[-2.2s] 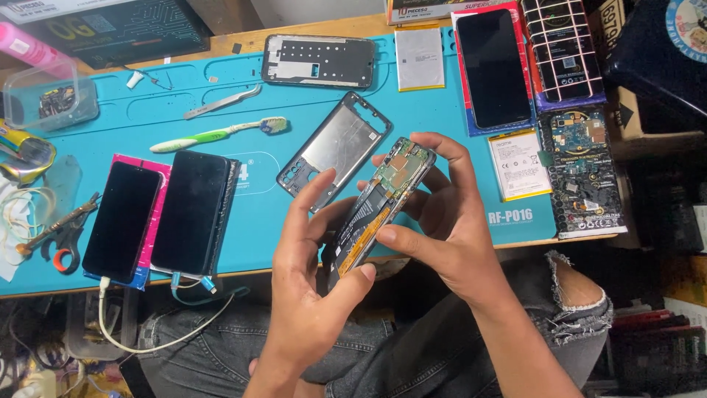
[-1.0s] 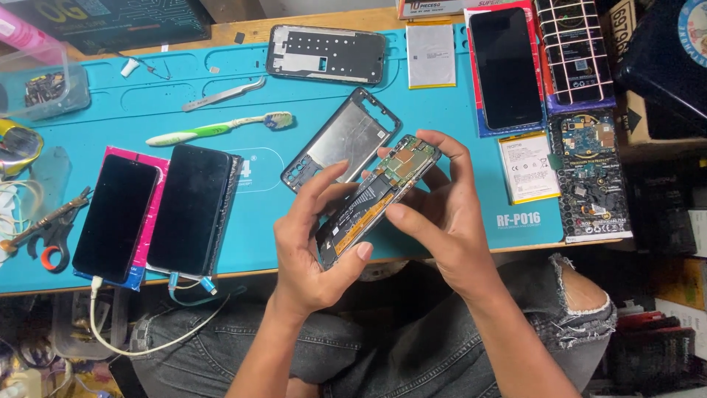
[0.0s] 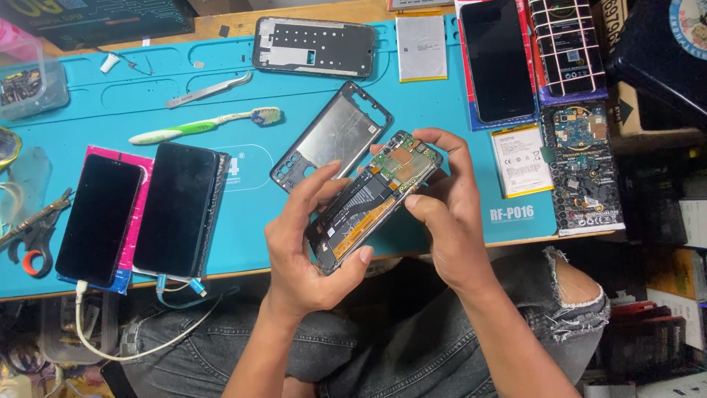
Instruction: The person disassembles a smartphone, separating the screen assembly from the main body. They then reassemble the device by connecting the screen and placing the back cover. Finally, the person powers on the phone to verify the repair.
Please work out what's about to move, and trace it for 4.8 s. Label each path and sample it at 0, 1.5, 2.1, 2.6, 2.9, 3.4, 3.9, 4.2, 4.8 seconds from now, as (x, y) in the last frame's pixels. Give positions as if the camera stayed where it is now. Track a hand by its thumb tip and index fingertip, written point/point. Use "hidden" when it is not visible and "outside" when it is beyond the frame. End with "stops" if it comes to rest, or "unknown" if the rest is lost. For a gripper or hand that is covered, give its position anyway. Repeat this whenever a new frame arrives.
opened Samsung smartphone with exposed battery and board: (373, 201) (413, 173) (473, 120) (469, 122) (470, 124) (468, 123) (463, 136) (461, 149) (476, 143)
left hand: (367, 248)/(337, 168) (354, 238)/(331, 170) (323, 199)/(279, 156) (322, 202)/(271, 151) (315, 201)/(276, 157) (320, 203)/(279, 159) (323, 199)/(279, 149) stops
right hand: (407, 197)/(416, 138) (395, 196)/(458, 100) (459, 132)/(509, 70) (453, 136)/(498, 71) (455, 138)/(500, 71) (450, 139)/(499, 69) (430, 157)/(519, 84) (440, 161)/(507, 109) (440, 169)/(539, 102)

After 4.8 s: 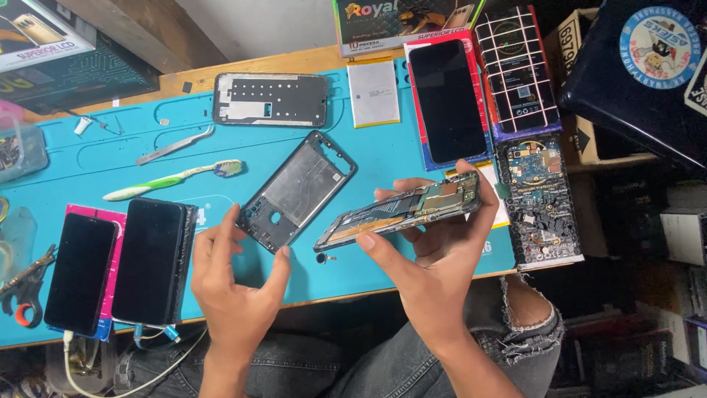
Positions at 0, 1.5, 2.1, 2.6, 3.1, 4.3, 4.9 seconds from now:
opened Samsung smartphone with exposed battery and board: (400, 210) (388, 215) (346, 279) (337, 276) (336, 276) (333, 278) (334, 293)
right hand: (367, 235)/(456, 169) (357, 238)/(436, 167) (338, 291)/(340, 201) (325, 293)/(339, 198) (324, 293)/(338, 196) (321, 293)/(335, 199) (338, 318)/(317, 218)

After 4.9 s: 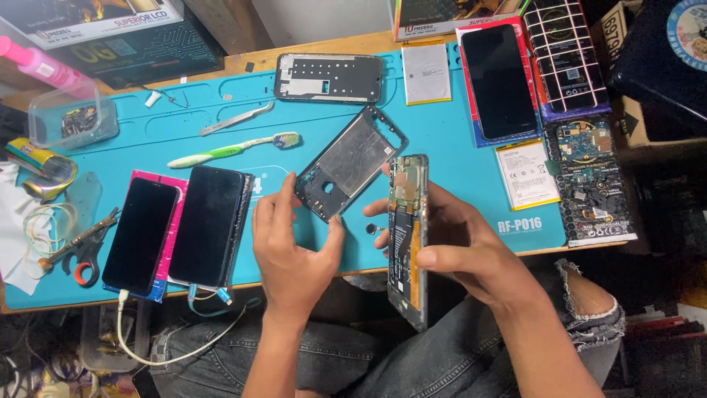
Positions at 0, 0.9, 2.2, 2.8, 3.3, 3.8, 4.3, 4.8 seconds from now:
opened Samsung smartphone with exposed battery and board: (408, 239) (499, 202) (473, 169) (491, 167) (491, 167) (491, 166) (427, 194) (423, 195)
left hand: (332, 216)/(292, 173) (331, 219)/(291, 177) (334, 224)/(296, 180) (335, 228)/(305, 195) (323, 222)/(309, 201) (321, 231)/(294, 182) (391, 238)/(387, 180) (418, 216)/(417, 164)
right hand: (418, 255)/(386, 173) (561, 191)/(421, 155) (512, 175)/(446, 133) (533, 174)/(466, 121) (529, 174)/(466, 122) (529, 173)/(463, 119) (434, 205)/(407, 146) (407, 213)/(431, 142)

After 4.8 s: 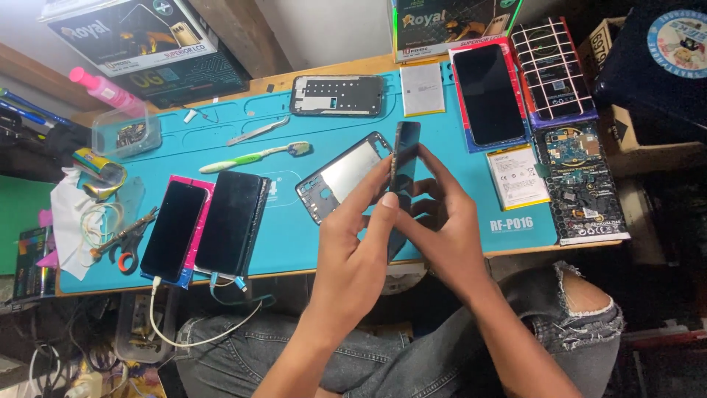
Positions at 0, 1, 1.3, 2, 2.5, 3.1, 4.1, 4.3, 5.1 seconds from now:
opened Samsung smartphone with exposed battery and board: (402, 186) (411, 180) (430, 192) (423, 191) (431, 195) (445, 195) (457, 176) (454, 176) (441, 181)
black phone housing frame with silver plate: (345, 178) (345, 178) (345, 178) (343, 177) (341, 177) (346, 175) (344, 176) (342, 176) (317, 188)
left hand: (390, 198)/(395, 158) (418, 205)/(418, 160) (388, 207)/(389, 176) (308, 200)/(288, 175) (314, 198)/(284, 176) (317, 198)/(287, 172) (313, 197)/(289, 173) (309, 197)/(287, 174) (279, 213)/(267, 200)
right hand: (390, 203)/(414, 144) (421, 173)/(392, 159) (463, 161)/(396, 153) (454, 159)/(376, 155) (456, 162)/(385, 162) (485, 161)/(397, 159) (498, 153)/(425, 130) (499, 156)/(429, 130) (462, 167)/(419, 134)

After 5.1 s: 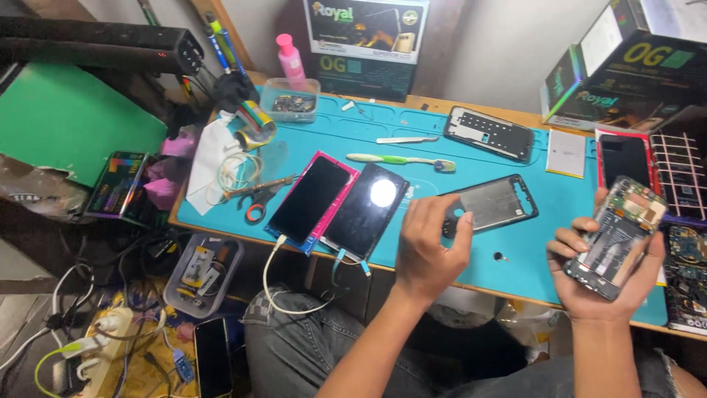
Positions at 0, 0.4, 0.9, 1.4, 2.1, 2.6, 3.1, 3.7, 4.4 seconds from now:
opened Samsung smartphone with exposed battery and board: (616, 237) (601, 234) (592, 253) (575, 236) (565, 230) (558, 235) (562, 232) stops
black phone housing frame with silver plate: (487, 206) (468, 209) (468, 209) (468, 209) (468, 209) (468, 209) (471, 211) stops
left hand: (466, 216)/(458, 200) (450, 216)/(446, 223) (268, 259)/(267, 264) (280, 321)/(275, 314) (297, 296)/(292, 295) (406, 284)/(405, 280) (438, 223)/(434, 213) stops
right hand: (653, 231)/(600, 191) (634, 230)/(589, 186) (600, 219)/(597, 192) (617, 231)/(560, 195) (594, 236)/(557, 191) (582, 243)/(552, 193) (605, 235)/(538, 198) (609, 239)/(532, 197) (612, 239)/(535, 196)

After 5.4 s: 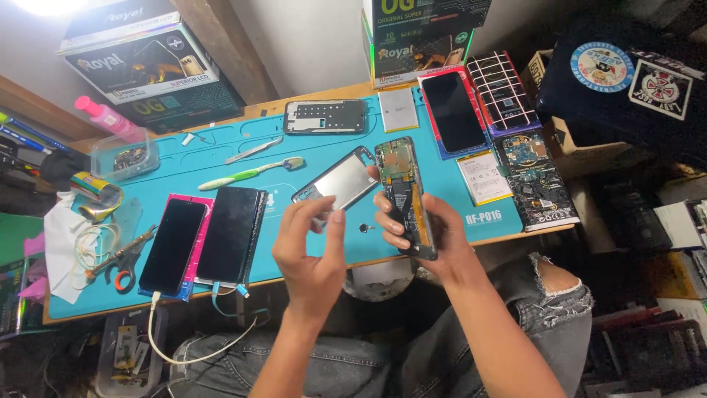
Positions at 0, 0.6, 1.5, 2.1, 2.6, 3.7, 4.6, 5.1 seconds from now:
opened Samsung smartphone with exposed battery and board: (405, 199) (371, 220) (408, 199) (411, 190) (417, 195) stops
left hand: (336, 210)/(335, 202) (342, 200)/(351, 186) (301, 211)/(301, 202) (305, 211)/(301, 205) stops
right hand: (430, 192)/(376, 185) (387, 196)/(373, 178) (449, 177)/(427, 175) (459, 183)/(431, 184) (453, 187)/(435, 175) (454, 183)/(431, 171) (459, 185)/(439, 177) (459, 185)/(439, 177)

